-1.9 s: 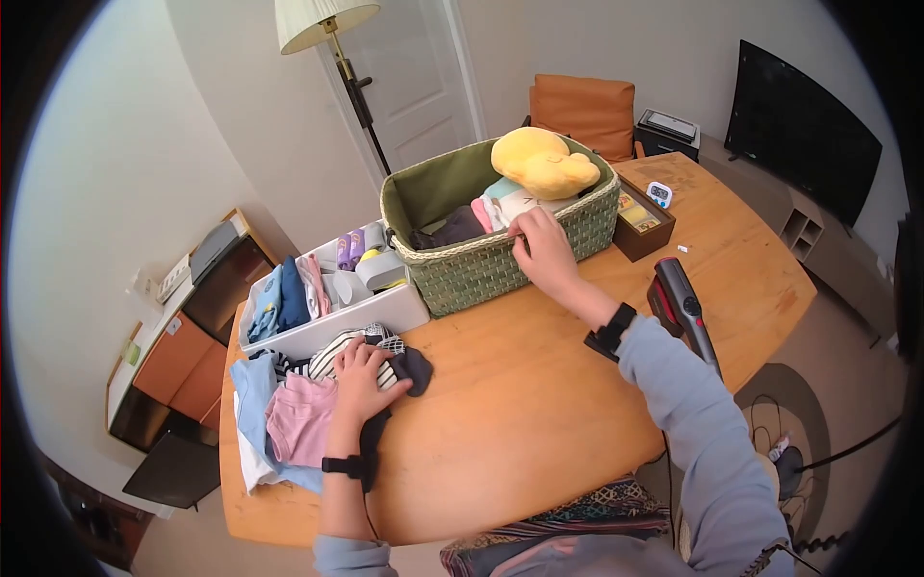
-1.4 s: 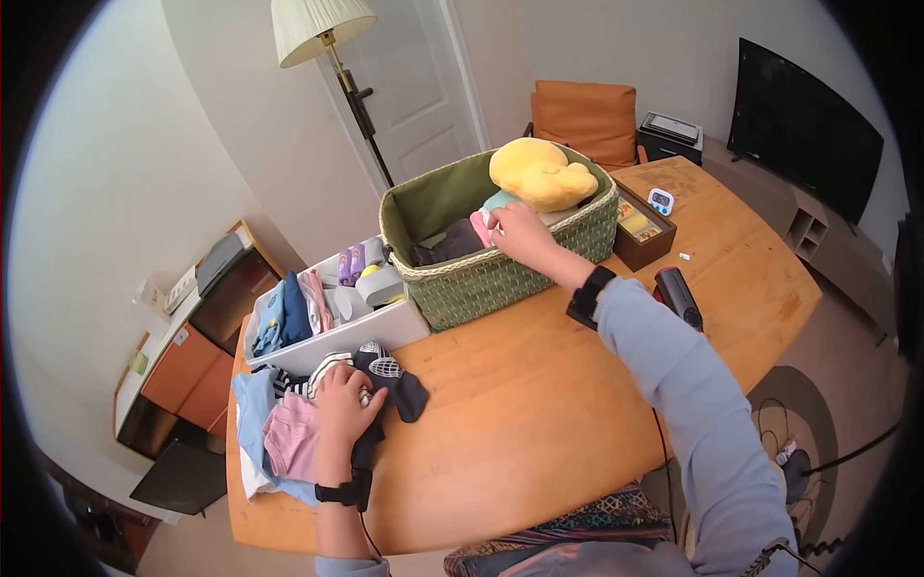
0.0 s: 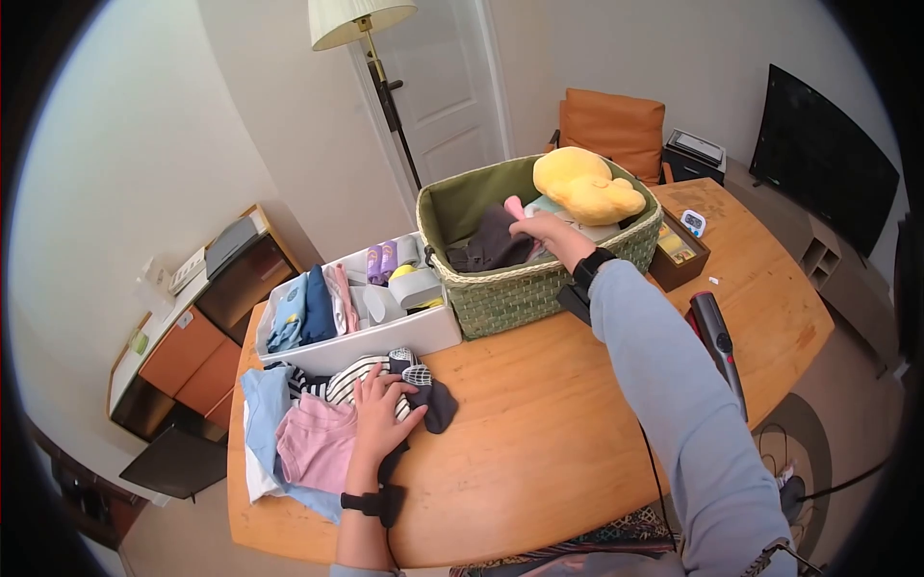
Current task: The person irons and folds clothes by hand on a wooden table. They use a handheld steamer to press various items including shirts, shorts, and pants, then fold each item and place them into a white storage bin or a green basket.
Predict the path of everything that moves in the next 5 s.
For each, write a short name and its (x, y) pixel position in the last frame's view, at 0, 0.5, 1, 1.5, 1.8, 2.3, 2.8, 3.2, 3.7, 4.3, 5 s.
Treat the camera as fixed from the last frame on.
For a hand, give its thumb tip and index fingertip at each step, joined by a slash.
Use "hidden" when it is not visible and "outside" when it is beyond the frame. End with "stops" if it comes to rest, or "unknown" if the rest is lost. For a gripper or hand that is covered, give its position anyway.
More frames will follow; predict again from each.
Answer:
bundle of folded dark shorts and pink clothes: (494, 241) (455, 184) (295, 395) (324, 418) stops
white burger-print shirt with tan sleeves: hidden hidden (535, 240) (535, 240) (517, 250) (510, 245) (504, 219) (483, 206) (377, 430) (388, 403) (543, 442)
left hand: (422, 411)/(411, 394) (420, 408)/(409, 386) (307, 434)/(332, 407) (254, 416)/(215, 396) (318, 412)/(295, 393) (314, 402)/(296, 395) (312, 402)/(295, 397) (313, 402)/(295, 395) (332, 420)/(300, 383) (356, 397)/(344, 385) (405, 427)/(394, 415)
right hand: (515, 227)/(521, 230) (516, 168)/(496, 168) (342, 366)/(317, 345) (466, 226)/(463, 216) (525, 246)/(527, 235) (517, 245)/(512, 241) (530, 191)/(524, 169) (504, 168)/(513, 145) (411, 397)/(401, 372) (517, 397)/(502, 379) (612, 344)/(610, 359)

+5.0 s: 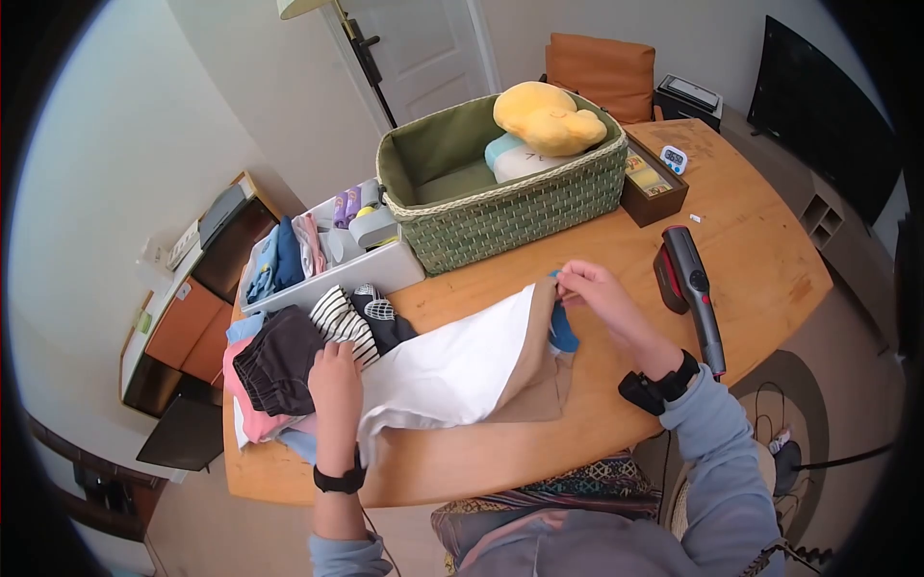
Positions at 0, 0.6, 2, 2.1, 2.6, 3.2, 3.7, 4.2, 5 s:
white burger-print shirt with tan sleeves: (462, 368) (336, 322) (385, 362) (336, 364) (528, 412) (505, 356) (492, 360) (493, 361) (483, 378)
left hand: (360, 360)/(350, 349) (263, 335)/(271, 319) (355, 311)/(394, 267) (335, 300)/(374, 265) (318, 302)/(347, 289) (509, 436)/(506, 411) (270, 374)/(265, 355) (470, 467)/(461, 448) (476, 435)/(491, 396)
right hand: (558, 272)/(556, 288) (557, 263)/(539, 269) (462, 432)/(438, 381) (464, 443)/(450, 438) (600, 173)/(561, 165) (515, 373)/(506, 323) (528, 349)/(519, 318) (617, 263)/(617, 255) (609, 244)/(623, 230)

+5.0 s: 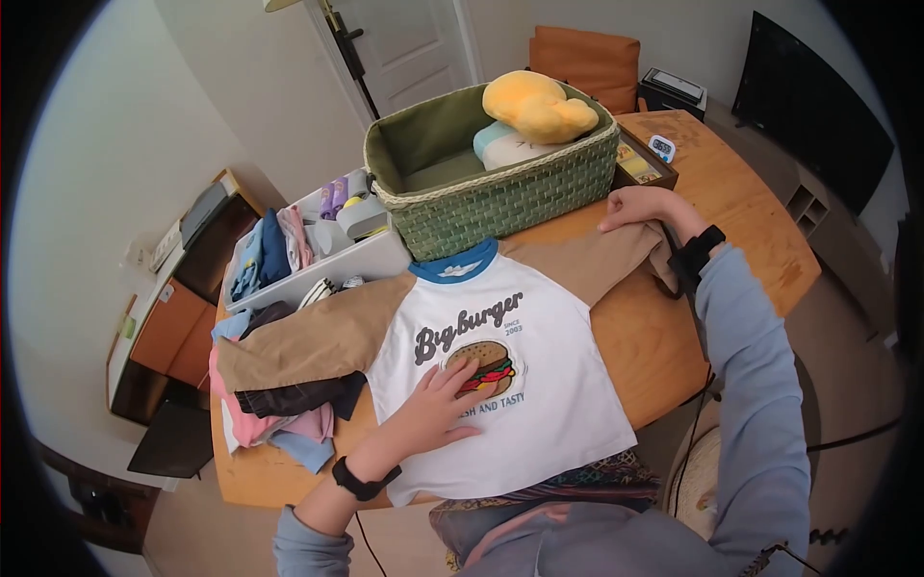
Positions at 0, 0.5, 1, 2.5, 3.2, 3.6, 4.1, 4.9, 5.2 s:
white burger-print shirt with tan sleeves: (484, 368) (492, 369) (498, 373) (518, 351) (515, 356) (515, 360) (532, 359) (521, 362) (521, 363)
left hand: (477, 428)/(491, 387) (492, 438)/(516, 387) (528, 344)/(532, 322) (376, 323)/(369, 310) (265, 355)/(244, 348) (273, 295)/(269, 284) (546, 354)/(548, 302) (424, 307)/(403, 286) (442, 295)/(425, 287)
right hand: (603, 230)/(616, 217) (631, 213)/(645, 206) (657, 209)/(647, 192) (562, 242)/(560, 224) (500, 400)/(486, 387) (487, 410)/(486, 401) (565, 309)/(564, 291) (571, 282)/(576, 248) (550, 252)/(552, 244)

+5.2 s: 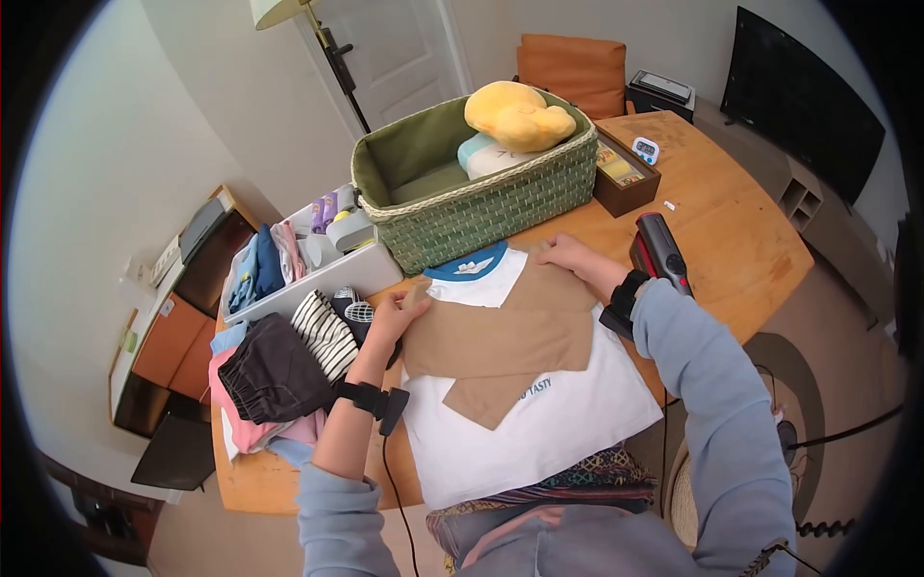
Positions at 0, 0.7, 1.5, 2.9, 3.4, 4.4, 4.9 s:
white burger-print shirt with tan sleeves: (508, 368) (503, 351) (513, 383) (511, 380) (508, 357) (518, 399) (520, 398)
left hand: (428, 304)/(413, 296) (400, 267)/(392, 238) (425, 358)/(421, 344) (461, 433)/(461, 421) (395, 320)/(396, 328) (505, 405)/(513, 354) (473, 363)/(468, 346)
right hand: (534, 258)/(537, 250) (554, 226)/(532, 205) (578, 305)/(576, 289) (577, 369)/(577, 364) (560, 273)/(536, 272) (555, 407)/(528, 371) (562, 338)/(559, 321)

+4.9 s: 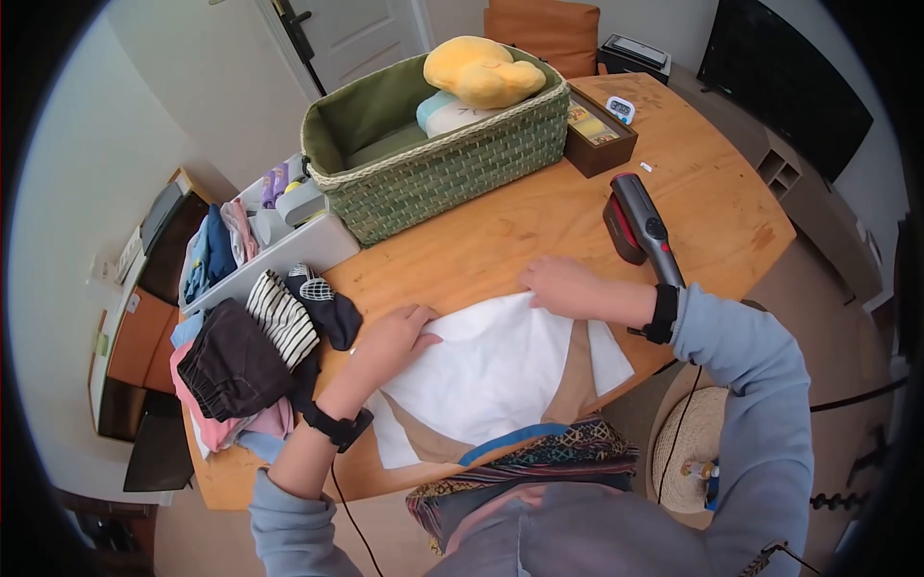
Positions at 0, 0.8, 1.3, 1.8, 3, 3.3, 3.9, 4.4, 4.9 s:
white burger-print shirt with tan sleeves: (491, 375) (492, 335) (481, 336) (487, 320) (478, 338) (477, 337) (470, 353) (474, 338) (469, 340)
gray and red handheld steamer: (645, 229) (635, 232) (585, 228) (357, 346) (570, 298) (588, 269) (433, 312) (567, 241) (521, 278)
left hand: (437, 339)/(431, 320) (391, 328)/(384, 319) (385, 337)/(383, 336) stops
right hand: (533, 308)/(530, 290) (663, 280)/(673, 248) (628, 258)/(630, 255) (437, 388)/(442, 377) (611, 344)/(612, 332) (621, 316)/(625, 303) (483, 360)/(482, 341) (593, 272)/(598, 270) (552, 333)/(554, 315)

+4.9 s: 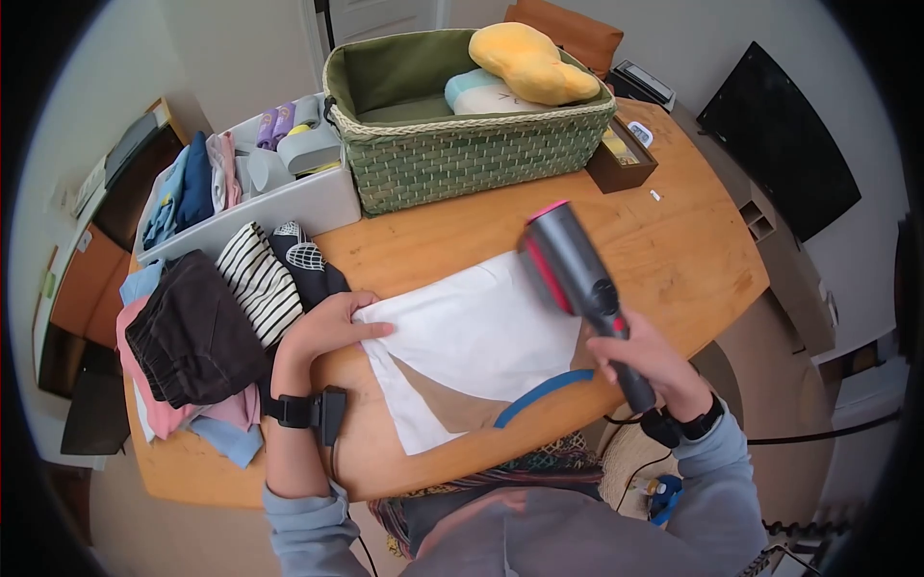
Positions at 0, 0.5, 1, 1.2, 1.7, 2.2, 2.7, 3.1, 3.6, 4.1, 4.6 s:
white burger-print shirt with tan sleeves: (484, 339) (491, 326) (478, 336) (482, 334) (492, 333) (494, 323) (493, 314) (481, 336) (472, 328) (452, 316) (471, 332)
gray and red handheld steamer: (585, 286) (466, 382) (566, 348) (610, 324) (682, 274) (689, 266) stops
left hand: (392, 328)/(384, 325) (390, 330)/(387, 328) (389, 327)/(385, 326) (389, 326)/(386, 326) (389, 327)/(385, 328) (390, 309)/(386, 315) (396, 321)/(367, 281) (430, 327)/(416, 293) (422, 324)/(421, 305) (394, 289)/(417, 266) (486, 467)/(525, 407)
right hand: (590, 344)/(586, 325) (496, 438)/(484, 409) (570, 398)/(568, 381) (610, 375)/(610, 364) (682, 298)/(680, 298) (623, 303)/(640, 284) (573, 272)/(585, 259) (492, 300)/(501, 277) (498, 316)/(498, 285) (502, 276)/(488, 240) (552, 425)/(532, 416)

